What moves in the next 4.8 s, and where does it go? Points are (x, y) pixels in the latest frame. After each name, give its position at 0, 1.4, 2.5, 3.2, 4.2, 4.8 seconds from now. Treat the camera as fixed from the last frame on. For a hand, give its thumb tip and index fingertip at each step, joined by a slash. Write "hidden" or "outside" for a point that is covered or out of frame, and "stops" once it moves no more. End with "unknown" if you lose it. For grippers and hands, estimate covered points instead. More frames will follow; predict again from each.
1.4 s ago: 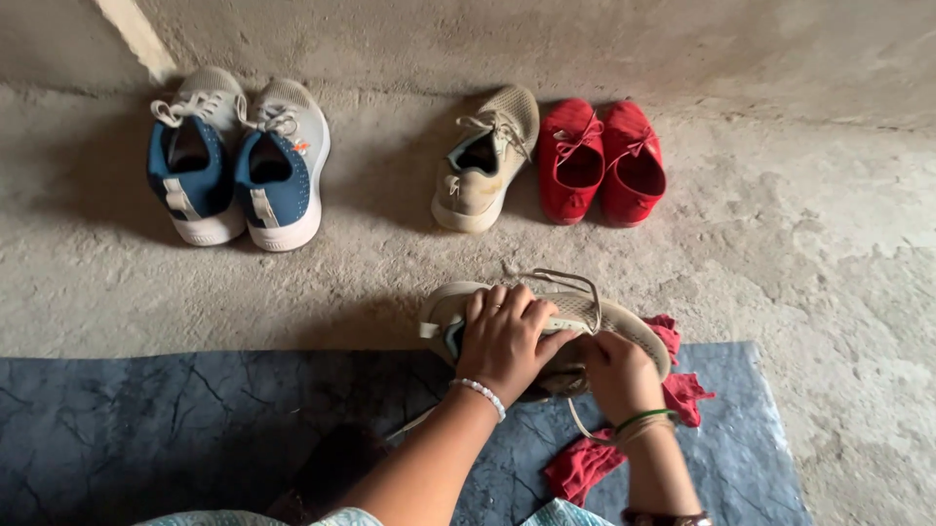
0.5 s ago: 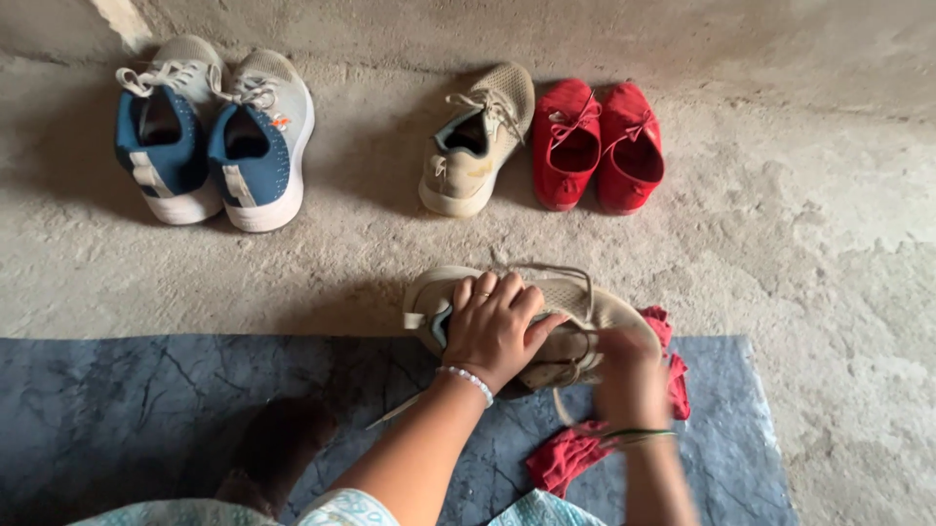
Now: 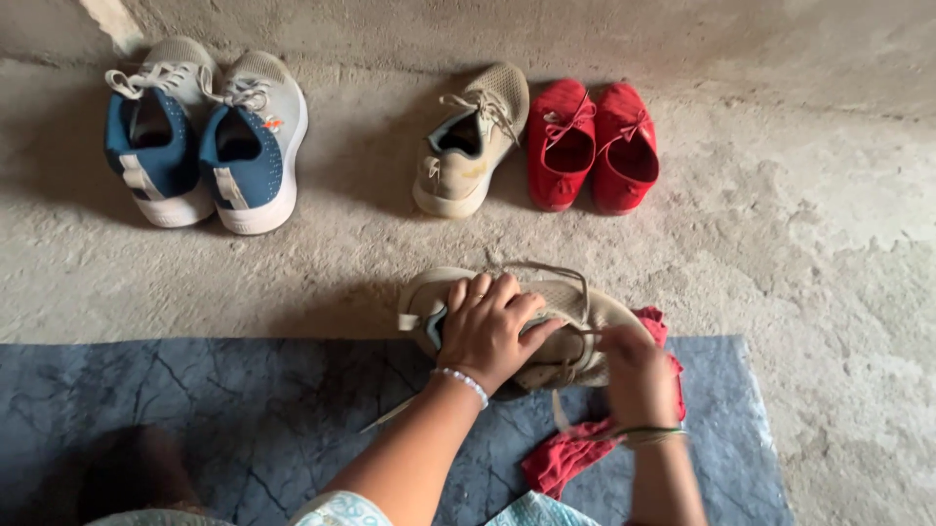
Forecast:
left hand: (558, 322)/(536, 307) (556, 327)/(533, 314) (551, 314)/(532, 310) (554, 309)/(536, 305) (556, 321)/(551, 288) (558, 315)/(548, 291)
right hand: (608, 346)/(599, 339) (582, 358)/(576, 357) (582, 328)/(586, 349) (613, 317)/(595, 338) (587, 340)/(575, 342) (588, 341)/(582, 339)

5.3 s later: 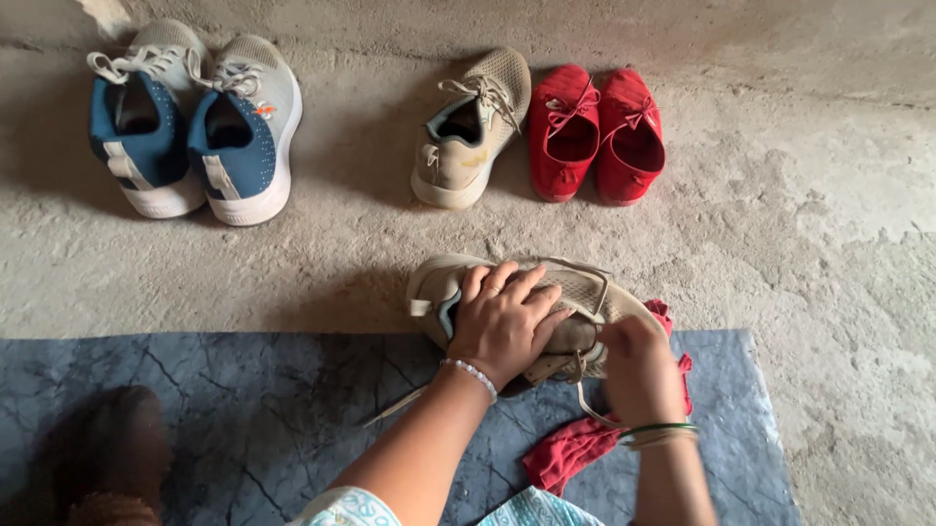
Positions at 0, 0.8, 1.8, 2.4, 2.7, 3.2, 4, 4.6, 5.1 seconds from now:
left hand: (565, 313)/(554, 290) (564, 310)/(553, 286) (567, 311)/(558, 288) (566, 317)/(559, 290) (558, 327)/(557, 262) (543, 312)/(560, 269) (540, 315)/(553, 263) (546, 336)/(555, 267) (542, 324)/(558, 268)
right hand: (605, 331)/(603, 331) (607, 324)/(606, 340) (594, 352)/(583, 346) (586, 358)/(576, 381) (577, 339)/(576, 376) (581, 356)/(585, 376) (601, 345)/(585, 340) (612, 350)/(598, 350) (603, 345)/(590, 345)

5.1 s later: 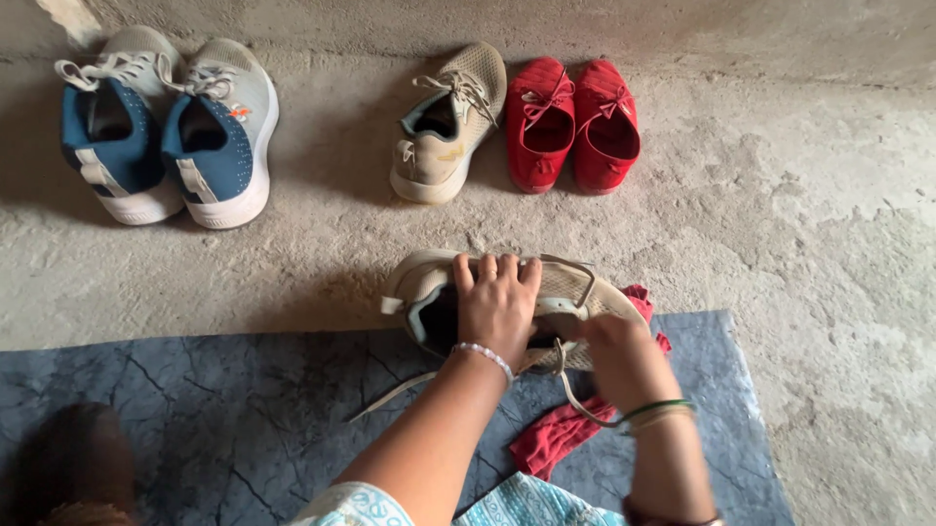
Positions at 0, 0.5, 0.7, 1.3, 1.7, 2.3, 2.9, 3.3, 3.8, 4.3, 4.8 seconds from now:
left hand: (521, 315)/(533, 259) (520, 324)/(527, 256) (524, 321)/(537, 257) (527, 358)/(537, 272) (571, 311)/(539, 262) (564, 298)/(554, 259) (561, 292)/(543, 250) (559, 299)/(547, 254) stops
right hand: (582, 332)/(570, 333) (583, 346)/(571, 345) (602, 335)/(590, 334) (666, 275)/(657, 274) (643, 285)/(635, 281) (567, 318)/(572, 318) (567, 310)/(555, 310) (574, 331)/(560, 331) (587, 357)/(578, 333) (591, 367)/(588, 360) (577, 349)/(576, 371)

